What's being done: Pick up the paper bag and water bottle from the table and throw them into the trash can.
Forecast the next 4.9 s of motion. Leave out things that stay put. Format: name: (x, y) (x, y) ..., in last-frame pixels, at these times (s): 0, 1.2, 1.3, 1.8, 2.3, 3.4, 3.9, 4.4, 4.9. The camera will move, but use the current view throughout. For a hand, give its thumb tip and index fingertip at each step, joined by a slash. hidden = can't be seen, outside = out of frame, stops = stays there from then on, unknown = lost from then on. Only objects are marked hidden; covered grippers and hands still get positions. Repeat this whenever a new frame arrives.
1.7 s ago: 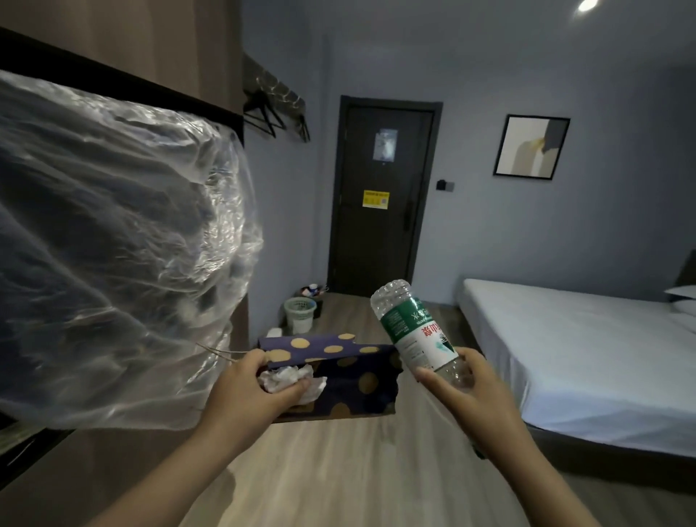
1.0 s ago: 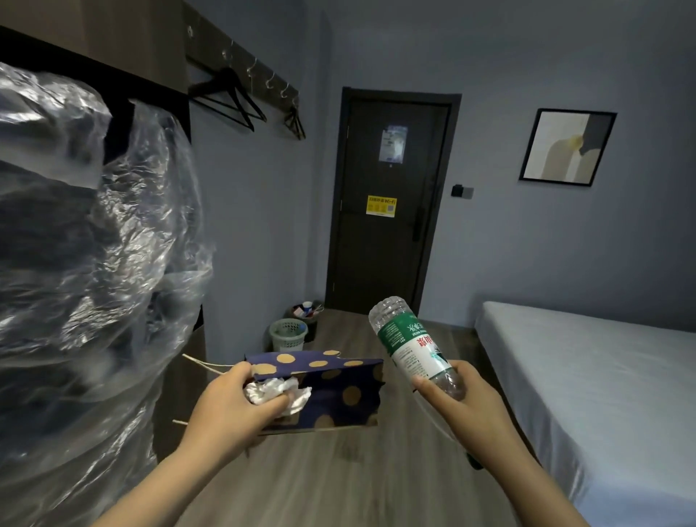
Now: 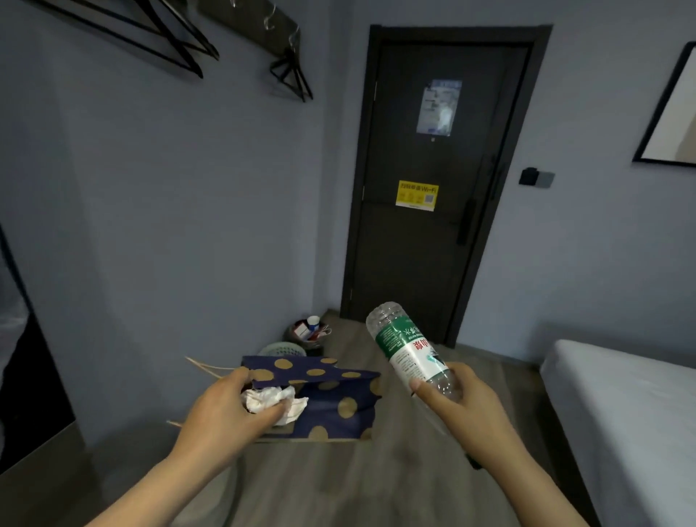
navy polka-dot paper bag: (313, 398) (286, 291) (286, 289) (272, 294) (271, 319) (303, 311) (310, 311) stops
crumpled white tissue: (274, 402) (275, 298) (275, 296) (265, 300) (266, 324) (298, 311) (301, 311) (301, 304) (308, 314)
green-label plastic water bottle: (415, 359) (337, 274) (331, 273) (308, 279) (292, 306) hidden hidden hidden hidden
left hand: (289, 401)/(267, 393) (282, 292)/(270, 292) (282, 289)/(271, 291) (271, 293)/(260, 298) (269, 323)/(259, 322) (301, 307)/(290, 309) (304, 307)/(297, 314) (303, 303)/(300, 305) (312, 311)/(306, 314)
right hand: (413, 381)/(434, 364) (338, 285)/(347, 282) (333, 285)/(342, 283) (311, 295)/(316, 293) (297, 322)/(300, 322) (327, 313)/(328, 312) (335, 311)/(337, 310) stops

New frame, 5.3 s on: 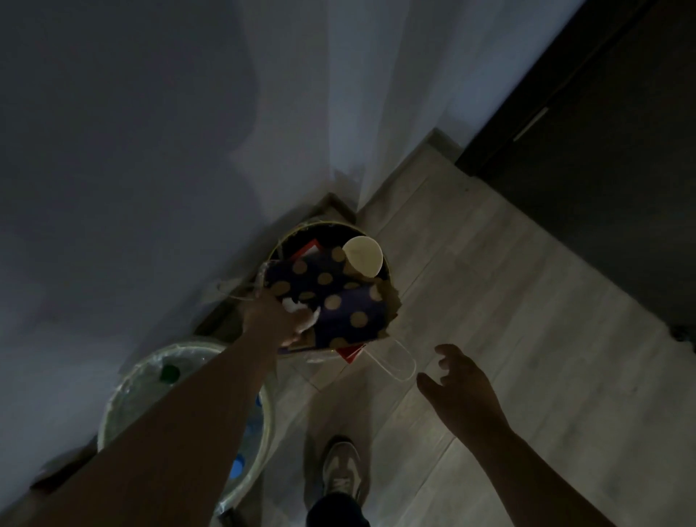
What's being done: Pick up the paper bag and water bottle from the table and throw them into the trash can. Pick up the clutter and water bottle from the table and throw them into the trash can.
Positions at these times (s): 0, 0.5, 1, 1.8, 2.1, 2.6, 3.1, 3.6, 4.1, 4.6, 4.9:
navy polka-dot paper bag: (328, 302) (322, 304) (238, 378) hidden hidden hidden hidden hidden hidden hidden hidden
crumpled white tissue: (300, 313) (303, 264) (303, 264) hidden hidden hidden hidden hidden hidden hidden hidden
left hand: (310, 314)/(275, 292) (306, 316)/(299, 302) (145, 437)/(180, 348) unknown
right hand: (415, 372)/(434, 341) (397, 372)/(417, 340) (327, 487)/(371, 376) unknown

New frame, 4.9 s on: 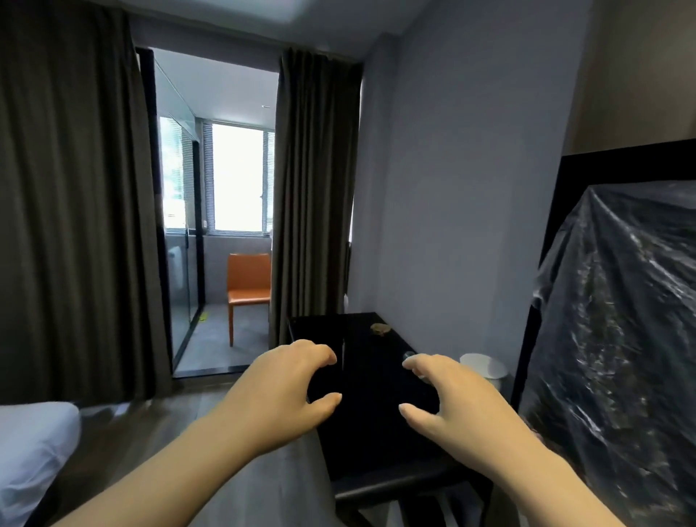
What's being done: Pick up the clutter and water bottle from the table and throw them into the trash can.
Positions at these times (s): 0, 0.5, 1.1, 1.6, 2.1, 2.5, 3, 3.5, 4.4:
green-label plastic water bottle: (413, 362) (413, 362) (413, 362) (413, 362) (413, 362) (415, 362) (408, 368) (399, 350) (390, 345)
left hand: (349, 391)/(348, 349) (322, 311)/(324, 294) (305, 282)/(311, 274) (336, 285)/(342, 280) (366, 308)/(372, 305) (378, 321)/(383, 321) (381, 327)/(386, 325) (381, 329)/(381, 331) (394, 321)/(397, 322)
right hand: (398, 401)/(396, 354) (350, 318)/(353, 297) (332, 299)/(340, 288) (364, 302)/(374, 296) (389, 330)/(399, 328) (403, 351)/(416, 349) (397, 353)/(411, 356) (391, 336)/(401, 337) (390, 323)/(397, 329)

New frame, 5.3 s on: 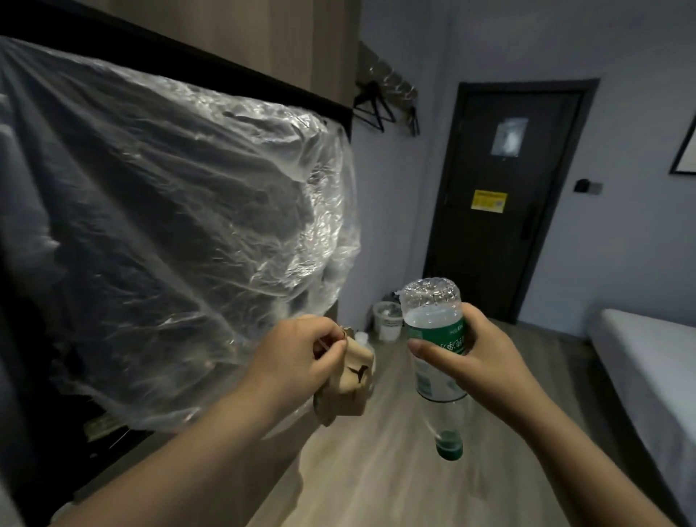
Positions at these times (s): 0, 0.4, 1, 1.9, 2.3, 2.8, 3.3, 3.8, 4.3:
green-label plastic water bottle: (439, 364) (478, 295) (515, 261) (469, 239) (462, 231) (433, 236) (413, 266) (405, 288) (402, 285)
brown cardboard cup holder: (346, 378) (403, 304) (459, 269) (436, 244) (433, 236) (411, 241) (398, 267) (393, 290) (395, 287)
left hand: (344, 344)/(342, 347) (402, 287)/(401, 290) (455, 258)/(455, 261) (433, 239)/(432, 240) (430, 232)/(431, 232) (409, 236)/(409, 238) (399, 263)/(397, 265) (392, 287)/(392, 286) (395, 283)/(394, 283)
right hand: (412, 344)/(426, 309) (460, 285)/(473, 264) (505, 256)/(513, 244) (468, 238)/(476, 229) (459, 232)/(465, 224) (431, 240)/(436, 233) (412, 271)/(415, 268) (404, 294)/(408, 289) (410, 295)/(410, 294)

